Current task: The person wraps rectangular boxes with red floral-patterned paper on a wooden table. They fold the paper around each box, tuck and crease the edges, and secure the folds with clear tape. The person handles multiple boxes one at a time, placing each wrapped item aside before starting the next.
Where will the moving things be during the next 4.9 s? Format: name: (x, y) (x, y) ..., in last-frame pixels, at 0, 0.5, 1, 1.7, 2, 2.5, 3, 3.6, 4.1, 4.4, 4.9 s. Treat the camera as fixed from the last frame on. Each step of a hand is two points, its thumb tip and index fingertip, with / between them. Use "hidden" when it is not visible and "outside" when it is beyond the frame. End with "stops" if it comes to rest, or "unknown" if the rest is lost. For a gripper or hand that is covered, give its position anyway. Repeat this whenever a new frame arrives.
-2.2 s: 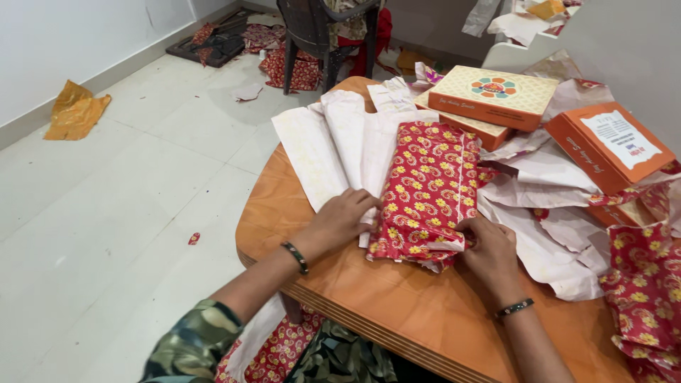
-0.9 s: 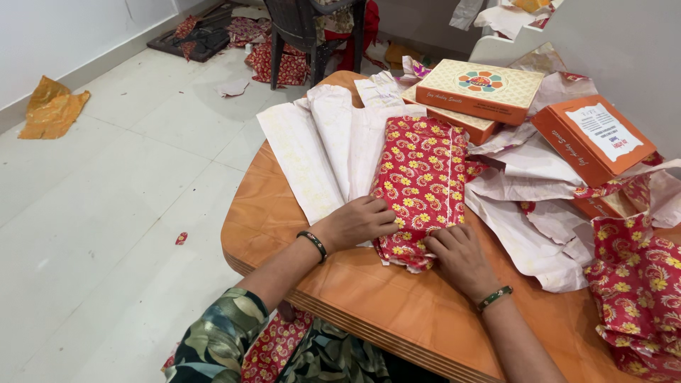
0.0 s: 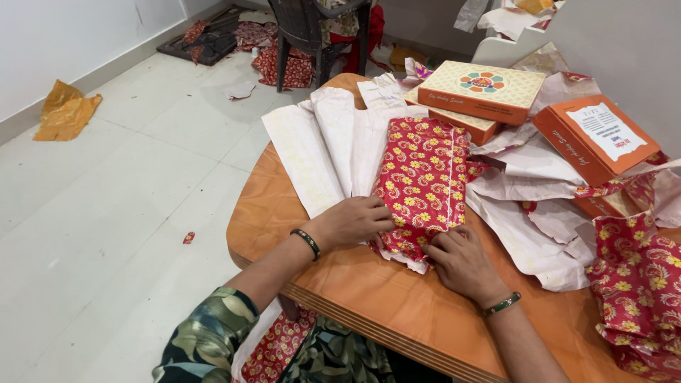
left hand: (380, 242)/(389, 226) (379, 265)/(377, 256) (370, 257)/(371, 250) (367, 258)/(370, 253) (370, 254)/(372, 246) (365, 254)/(368, 242) (355, 237)/(365, 229) (372, 229)/(382, 217) (381, 229)/(389, 226) (376, 236)/(384, 231) (381, 241)/(377, 236)
right hand: (433, 258)/(425, 249) (434, 257)/(425, 247) (434, 257)/(424, 247) (434, 258)/(424, 247) (433, 257)/(423, 246) (433, 257)/(423, 246) (434, 256)/(423, 245) (434, 258)/(423, 246) (435, 258)/(425, 247) (433, 261)/(428, 249) (424, 271)/(429, 249)

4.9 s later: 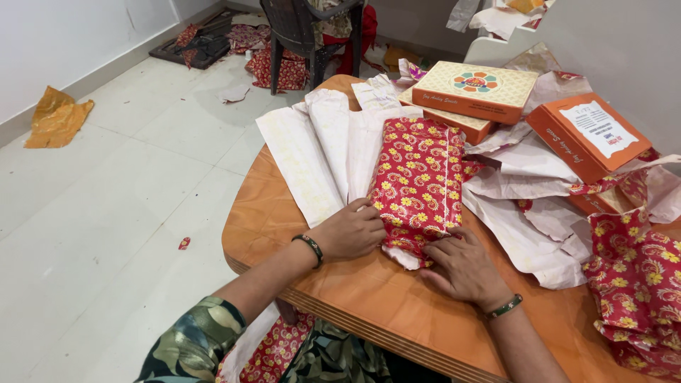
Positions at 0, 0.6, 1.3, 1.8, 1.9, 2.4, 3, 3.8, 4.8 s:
box wrapped in red floral paper: (418, 186) (419, 184) (419, 179) (423, 180) (422, 180) (421, 179) (424, 179) (422, 178) (456, 157)
left hand: (379, 243)/(374, 238) (382, 236)/(381, 229) (387, 234)/(390, 225) (394, 227)/(396, 222) (395, 227)/(395, 222) (403, 223)/(396, 215) (405, 220)/(401, 208) (397, 223)/(364, 179) (402, 225)/(392, 183)
right hand: (421, 272)/(427, 249) (421, 270)/(424, 247) (440, 246)/(436, 235) (439, 241)/(446, 236) (439, 243)/(445, 237) (440, 226)/(449, 227) (439, 223)/(456, 220) (436, 225)/(440, 205) (455, 208)/(503, 173)

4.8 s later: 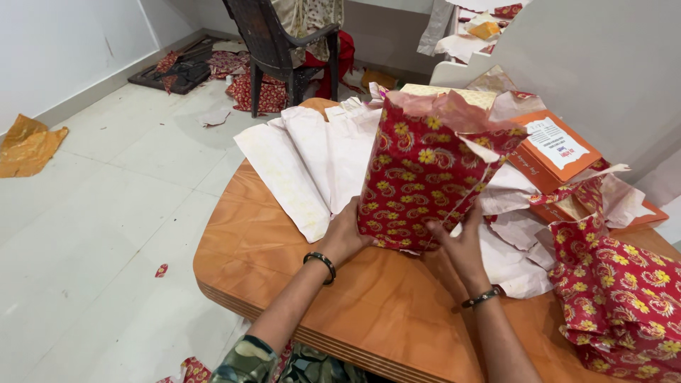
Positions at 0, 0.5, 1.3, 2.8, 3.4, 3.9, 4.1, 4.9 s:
box wrapped in red floral paper: (426, 176) (429, 179) (435, 186) (437, 193) (437, 193) (441, 194) (443, 195) (444, 201)
left hand: (379, 243)/(367, 202) (379, 244)/(369, 205) (380, 243)/(371, 208) (428, 178)/(424, 151) (412, 188)/(413, 160) (422, 180)/(415, 162) (422, 184)/(415, 166) (423, 189)/(416, 173)
right hand: (428, 224)/(470, 189) (462, 185)/(484, 165) (487, 175)/(532, 153) (492, 175)/(544, 131) (489, 176)/(541, 132) (489, 178)/(535, 148) (515, 181)/(537, 158) (550, 185)/(541, 150)

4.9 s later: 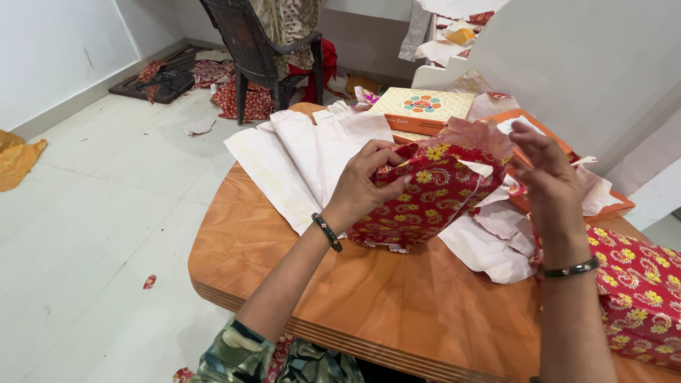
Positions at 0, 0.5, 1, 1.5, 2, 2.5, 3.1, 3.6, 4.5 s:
box wrapped in red floral paper: (428, 191) (428, 193) (427, 192) (422, 192) (419, 199) (418, 200) (420, 201) (424, 202) (416, 201)
left hand: (408, 180)/(400, 166) (408, 183)/(400, 168) (408, 183)/(398, 168) (409, 182)/(397, 168) (408, 184)/(400, 166) (407, 189)/(402, 115) (408, 179)/(417, 142) (406, 182)/(424, 178) (408, 181)/(411, 183)
right hand: (524, 172)/(514, 140) (513, 177)/(518, 177) (533, 186)/(494, 159) (465, 175)/(477, 144) (469, 180)/(461, 150) (470, 181)/(470, 166) (465, 183)/(459, 167) (477, 193)/(458, 180) (452, 209)/(449, 201)

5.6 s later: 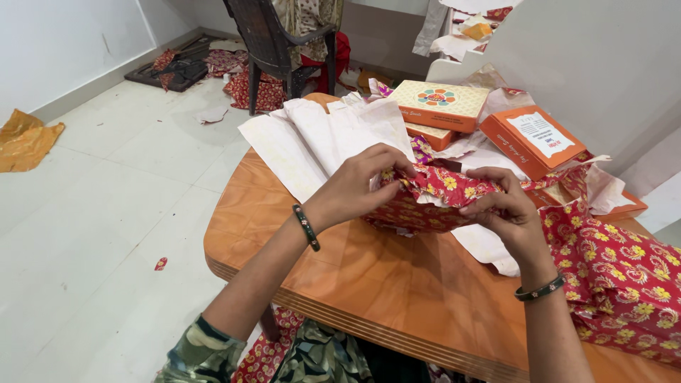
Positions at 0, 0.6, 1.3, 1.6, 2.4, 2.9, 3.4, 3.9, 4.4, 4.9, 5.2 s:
box wrapped in red floral paper: (431, 199) (434, 197) (436, 194) (436, 193) (426, 182) (409, 186) (383, 206) (381, 219) (381, 223) (384, 232) (395, 234)
left hand: (398, 188)/(411, 171) (398, 183)/(404, 183) (406, 201)/(417, 193) (409, 199)/(416, 193) (402, 186)/(413, 178) (394, 217)/(391, 189) (338, 229)/(330, 214) (334, 234)/(332, 229) (340, 237)/(331, 231) (338, 241)/(325, 236) (336, 240)/(329, 231)
right hand: (467, 218)/(466, 211) (469, 213)/(466, 204) (470, 213)/(469, 204) (468, 213)/(468, 203) (462, 200)/(460, 189) (439, 212)/(432, 202) (383, 254)/(373, 243) (368, 276)/(357, 263) (351, 297)/(342, 285) (440, 198)/(441, 201) (445, 202)/(435, 215)

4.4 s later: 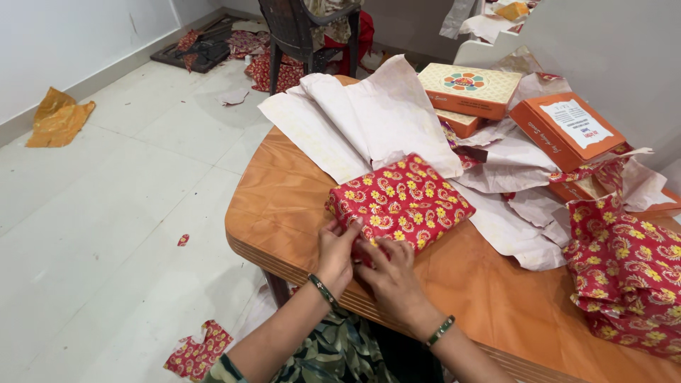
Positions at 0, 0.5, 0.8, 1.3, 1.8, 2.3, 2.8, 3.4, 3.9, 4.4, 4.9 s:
box wrapped in red floral paper: (400, 206) (402, 216) (413, 218) (588, 201) outside (653, 265) stops
orange and cream sweet box with white label: (567, 130) (567, 130) (567, 130) (567, 130) (567, 130) (567, 130) (567, 130) (554, 122) (495, 84) (456, 119) (441, 153)
creased wrapping paper sheet, white side up: (356, 120) (356, 120) (356, 120) (356, 120) (356, 120) (356, 120) (360, 124) (357, 125) (367, 129) (390, 170) (376, 194)
left hand: (358, 218)/(348, 213) (356, 223)/(343, 217) (354, 221)/(347, 213) (503, 181)/(504, 171) (631, 226)/(609, 215) (586, 231)/(576, 233) (406, 187)/(409, 167) (397, 192)/(402, 189) (420, 185)/(427, 183) (409, 198)/(408, 192) (335, 205)/(335, 190)
right hand: (367, 278)/(358, 265) (462, 185)/(463, 187) (466, 188)/(455, 202) outside/(672, 208) outside outside (517, 144)/(541, 127) (515, 136)/(533, 120) (459, 143)/(471, 118) (453, 175)/(472, 150) (495, 181)/(486, 178)

